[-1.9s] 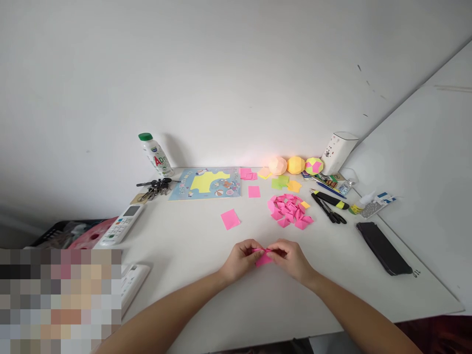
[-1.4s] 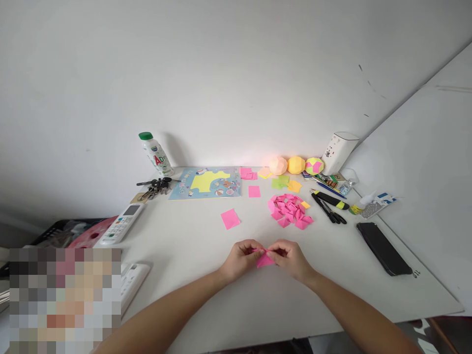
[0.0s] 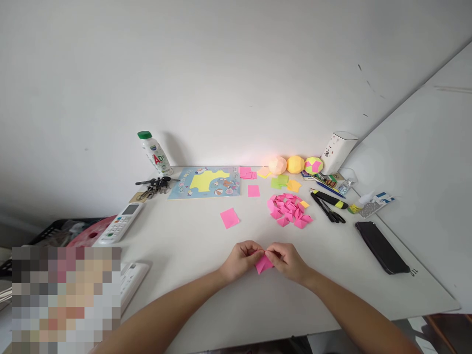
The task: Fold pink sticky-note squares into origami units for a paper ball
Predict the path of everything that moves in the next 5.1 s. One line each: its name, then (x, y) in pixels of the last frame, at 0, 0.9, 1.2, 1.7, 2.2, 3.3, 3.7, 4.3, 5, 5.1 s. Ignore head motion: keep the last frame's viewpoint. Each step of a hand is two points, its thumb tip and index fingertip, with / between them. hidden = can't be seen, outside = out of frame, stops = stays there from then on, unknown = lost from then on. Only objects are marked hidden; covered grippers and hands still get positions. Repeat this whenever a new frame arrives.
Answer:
pink sticky note origami unit: (264, 264) (266, 264) (270, 260) (269, 262) (263, 245) (263, 252) stops
left hand: (264, 251)/(263, 256) (264, 254)/(263, 260) (264, 252)/(260, 260) (265, 256)/(266, 249) (262, 249)/(260, 234) (264, 253)/(264, 246) (265, 254)/(264, 247) (265, 252)/(263, 242) (265, 251)/(261, 250) (264, 251)/(261, 249)
right hand: (267, 253)/(272, 264) (272, 256)/(276, 265) (277, 251)/(281, 259) (270, 253)/(274, 260) (270, 247)/(267, 238) (270, 250)/(267, 250) stops

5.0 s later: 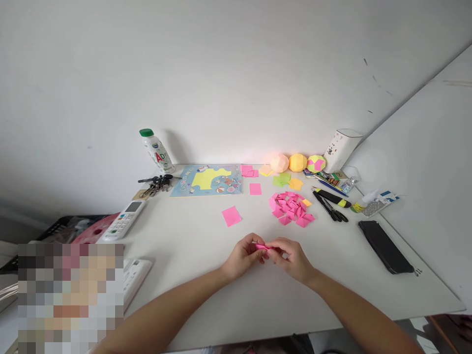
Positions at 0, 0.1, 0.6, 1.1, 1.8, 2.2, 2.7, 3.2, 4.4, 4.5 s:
left hand: (267, 249)/(262, 248) (266, 249)/(263, 247) (266, 251)/(263, 248) (267, 251)/(264, 249) (265, 249)/(269, 254) (265, 249)/(269, 252) (265, 248)/(266, 253) (267, 250)/(267, 257) (264, 241)/(266, 248) (264, 240)/(264, 245)
right hand: (271, 250)/(264, 249) (272, 248)/(265, 248) (271, 251)/(267, 250) (271, 251)/(266, 252) (269, 251)/(268, 252) (269, 250)/(269, 254) (269, 249)/(269, 255) (268, 253)/(272, 262) (275, 246)/(266, 242) (274, 247)/(265, 242)

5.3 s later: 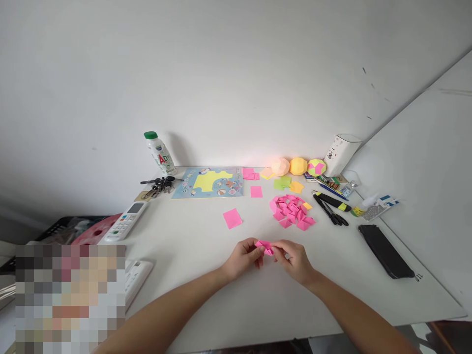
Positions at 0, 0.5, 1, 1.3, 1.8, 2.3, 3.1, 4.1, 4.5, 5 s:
left hand: (264, 245)/(265, 252) (265, 247)/(262, 255) (263, 243)/(266, 255) (262, 242)/(261, 254) (265, 245)/(262, 257) (267, 248)/(265, 260) (271, 255)/(276, 254) (269, 253)/(265, 260) (270, 254)/(264, 259) (264, 243)/(257, 250)
right hand: (275, 250)/(269, 250) (275, 252)/(269, 251) (270, 255)/(266, 256) (271, 259)/(260, 257) (270, 259)/(260, 260) (271, 255)/(264, 262) (269, 253)/(269, 256) (269, 253)/(270, 256) (270, 258)/(272, 260) (277, 251)/(280, 254)

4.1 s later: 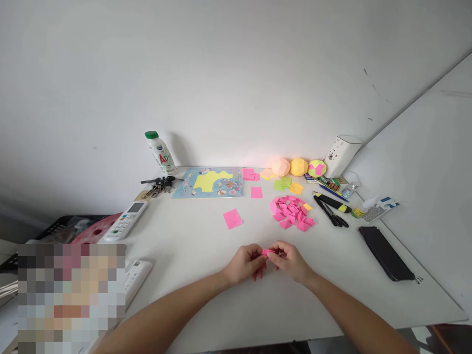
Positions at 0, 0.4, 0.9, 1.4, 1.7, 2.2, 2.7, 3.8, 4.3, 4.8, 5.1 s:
pink sticky note origami unit: (267, 253) (269, 252) (261, 243) (266, 247) (268, 246) (264, 249) (264, 248) (265, 249) (267, 253) (268, 253) (268, 258)
left hand: (269, 254)/(265, 260) (270, 254)/(264, 260) (264, 244)/(257, 250) (266, 249)/(261, 256) (263, 244)/(263, 251) (263, 244)/(263, 249) (264, 247)/(266, 248) (267, 256)/(270, 243) (268, 261)/(271, 244) stops
right hand: (269, 254)/(269, 257) (270, 259)/(272, 261) (277, 252)/(280, 255) (268, 252)/(272, 258) (270, 249)/(274, 259) (271, 252)/(267, 257) (269, 254)/(265, 256) (268, 256)/(270, 243) (270, 258)/(274, 252) (271, 258)/(274, 250) (271, 261)/(267, 246)

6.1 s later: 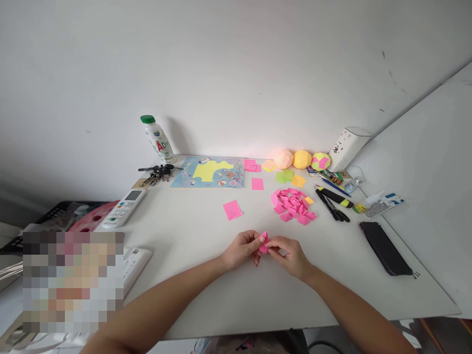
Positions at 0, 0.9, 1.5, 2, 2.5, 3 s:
left hand: (265, 237)/(261, 247) (266, 245)/(269, 243) (268, 250)/(271, 242) (266, 253)/(271, 244) (261, 255)/(270, 241) (266, 241)/(265, 243)

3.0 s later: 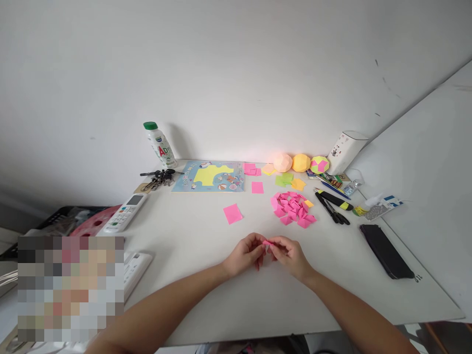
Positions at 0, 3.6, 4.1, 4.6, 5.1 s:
pink sticky note origami unit: (267, 244) (284, 222) stops
pink sticky note square: (233, 213) (233, 213) (241, 218) (248, 232) (259, 235)
left hand: (267, 244)/(265, 246) (310, 338)/(313, 315) (247, 230)/(247, 217) (247, 232)/(244, 226) (261, 228)/(259, 224)
right hand: (272, 247)/(266, 245) (284, 232)/(280, 228) (277, 242)/(272, 240) (276, 244)/(271, 248) (274, 249)/(267, 234)

